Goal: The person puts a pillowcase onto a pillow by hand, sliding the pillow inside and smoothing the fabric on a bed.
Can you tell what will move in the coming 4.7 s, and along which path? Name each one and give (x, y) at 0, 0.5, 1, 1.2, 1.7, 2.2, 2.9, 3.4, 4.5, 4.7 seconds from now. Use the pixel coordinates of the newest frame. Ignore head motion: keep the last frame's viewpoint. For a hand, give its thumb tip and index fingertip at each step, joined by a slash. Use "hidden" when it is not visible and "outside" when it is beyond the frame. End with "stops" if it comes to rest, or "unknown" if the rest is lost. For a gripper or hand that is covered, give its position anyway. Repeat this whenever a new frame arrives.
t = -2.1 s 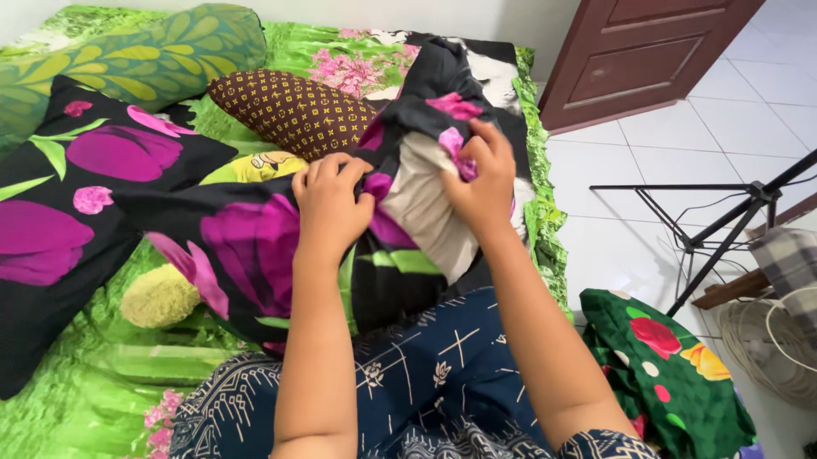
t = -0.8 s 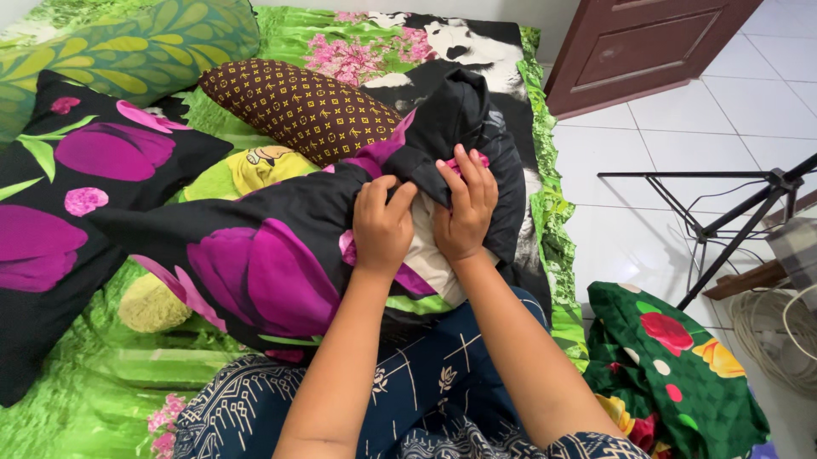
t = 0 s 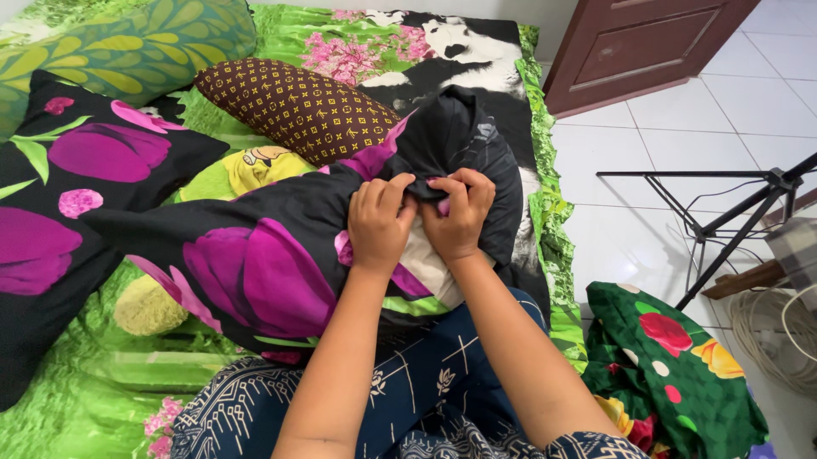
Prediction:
off-white pillow: (421, 258) (418, 257) (430, 250) (429, 239) (430, 242) (429, 240) (424, 253) (431, 251) (438, 250) (437, 254)
left hand: (410, 195)/(411, 175) (405, 195)/(415, 160) (404, 152)/(412, 115) (387, 155)/(390, 116) (418, 175)/(413, 135) (394, 164)/(401, 119) (400, 178)/(403, 158) (410, 168)/(417, 135) (428, 153)/(441, 126) (423, 155)/(435, 133)
right hand: (433, 196)/(435, 184) (422, 186)/(460, 172) (458, 175)/(453, 153) (461, 171)/(456, 149) (466, 176)/(461, 147) (470, 179)/(458, 145) (429, 191)/(427, 160) (450, 175)/(450, 148) (451, 154)/(458, 131) (446, 159)/(452, 139)

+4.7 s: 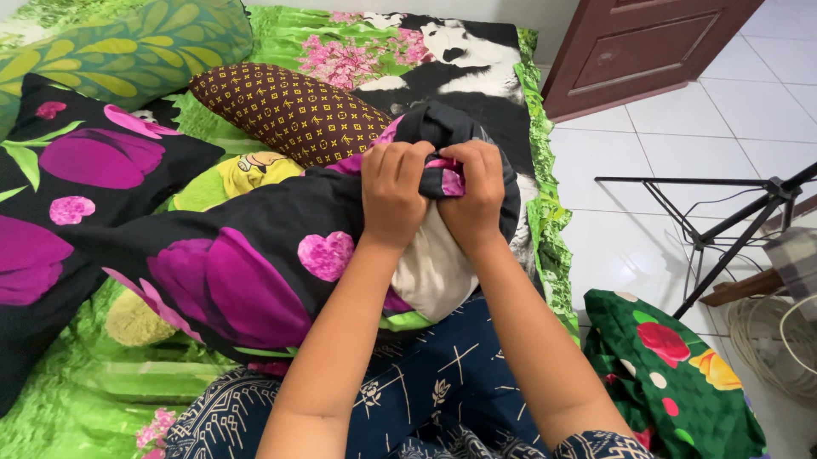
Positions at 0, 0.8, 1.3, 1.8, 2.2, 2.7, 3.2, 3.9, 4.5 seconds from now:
left hand: (417, 166)/(429, 144) (427, 181)/(435, 160) (416, 181)/(433, 153) (430, 197)/(434, 181) (420, 194)/(427, 175) (417, 193)/(428, 175) (415, 197)/(431, 177) (418, 191)/(430, 173) (417, 190)/(428, 172)
right hand: (441, 169)/(447, 150) (445, 170)/(453, 148) (448, 189)/(442, 130) (435, 148)/(444, 141) (432, 154)/(441, 149) (442, 152)/(450, 152) (445, 152)/(447, 147) (445, 166)/(443, 160) (439, 174)/(435, 171)

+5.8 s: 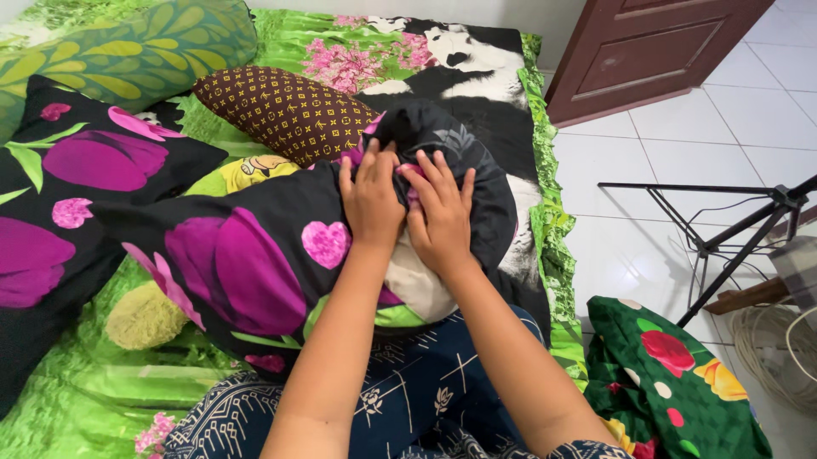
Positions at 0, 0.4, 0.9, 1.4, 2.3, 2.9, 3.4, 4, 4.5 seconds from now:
black pillowcase with purple tulips: (327, 240) (323, 235) (326, 237) (328, 237) (332, 231) (329, 222) stops
off-white pillow: (414, 278) (406, 268) (411, 272) (417, 274) (412, 258) (410, 239) (402, 236) (404, 237) (402, 244)
left hand: (402, 170)/(395, 160) (390, 189)/(400, 160) (400, 203)/(401, 190) (411, 227)/(406, 199) (397, 219)/(392, 201) (378, 208)/(371, 186) (374, 199)/(367, 175) (372, 200)/(363, 173) (370, 200)/(360, 176)
right hand: (415, 205)/(405, 170) (419, 203)/(414, 159) (414, 201)/(417, 156) (419, 197)/(420, 152) (431, 206)/(423, 170) (453, 205)/(439, 187) (426, 202)/(438, 167) (425, 198)/(425, 191) (407, 211)/(425, 196)

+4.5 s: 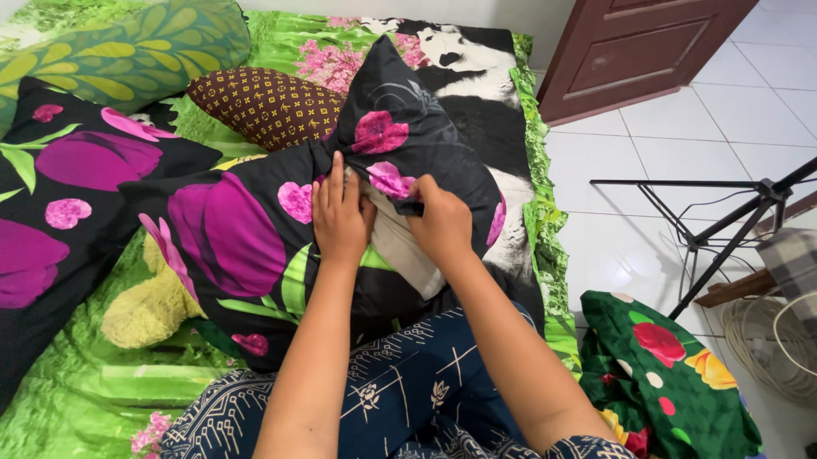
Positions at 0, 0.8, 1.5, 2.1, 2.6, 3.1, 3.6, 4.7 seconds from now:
black pillowcase with purple tulips: (324, 214) (329, 217) (331, 216) (336, 212) (334, 204) (331, 207) (303, 240) (338, 270)
off-white pillow: (396, 240) (396, 243) (398, 234) (400, 221) (359, 154) (361, 170) (345, 151) (379, 214)
left hand: (364, 198)/(353, 174) (397, 233)/(380, 237) (380, 262)/(373, 256) (383, 224)/(382, 219) (398, 249)/(364, 202) (361, 254)/(376, 219) (273, 205)/(296, 165) (404, 293)/(400, 267)
right hand: (400, 208)/(417, 192) (391, 205)/(392, 199) (404, 189)/(390, 198) (408, 181)/(390, 185) (377, 208)/(374, 174) (389, 215)/(380, 186) (387, 199)/(390, 157) (407, 199)/(402, 180)

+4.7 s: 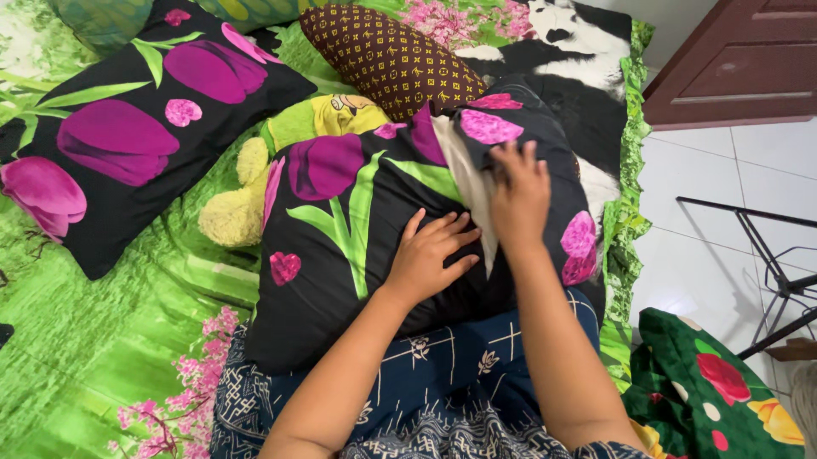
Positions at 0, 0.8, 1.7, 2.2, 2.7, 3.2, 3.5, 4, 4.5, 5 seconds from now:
black pillowcase with purple tulips: (415, 223) (419, 232) (421, 234) (420, 238) (421, 239) (421, 238) (422, 238) (423, 239) (421, 238) (454, 207)
off-white pillow: (467, 179) (440, 215) (435, 214) (435, 218) (432, 213) (434, 212) (434, 212) (450, 231) (452, 218) (483, 151)
left hand: (475, 260)/(476, 234) (439, 153)/(432, 155) (412, 147)/(405, 155) (411, 149)/(406, 152) (411, 153)/(416, 148) (414, 161)/(414, 146) (419, 162)/(417, 147) (458, 189)/(450, 153) (442, 200)/(443, 177) (470, 132)/(454, 120)
right hand: (498, 170)/(498, 150) (465, 243)/(453, 216) (460, 240)/(452, 212) (460, 239)/(452, 211) (459, 240)/(451, 212) (459, 239)/(452, 212) (458, 240)/(451, 212) (436, 249)/(512, 204) (467, 231)/(490, 192) (521, 163)/(514, 121)

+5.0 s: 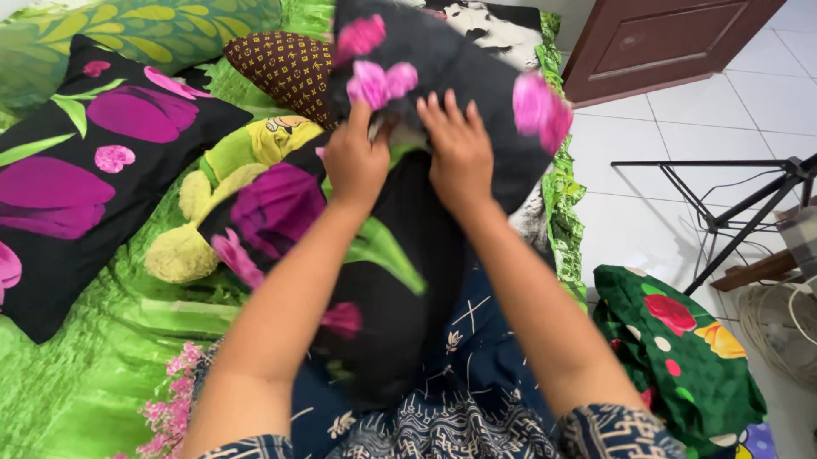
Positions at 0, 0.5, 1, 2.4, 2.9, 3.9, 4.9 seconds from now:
black pillowcase with purple tulips: (389, 191) (429, 234) (410, 314) (405, 291) (409, 287) stops
off-white pillow: (403, 135) (432, 94) (372, 219) (421, 200) (420, 194) hidden hidden
left hand: (389, 120)/(371, 111) (398, 92)/(385, 79) (396, 150)/(390, 147) (409, 180)/(408, 167) (396, 169)/(401, 161) (392, 198)/(409, 187) (398, 192)/(414, 183)
right hand: (440, 139)/(423, 102) (467, 92)/(431, 69) (399, 217)/(375, 204) (433, 173)/(431, 163) (444, 183)/(444, 167) (444, 158)/(463, 142) (455, 154)/(453, 136)

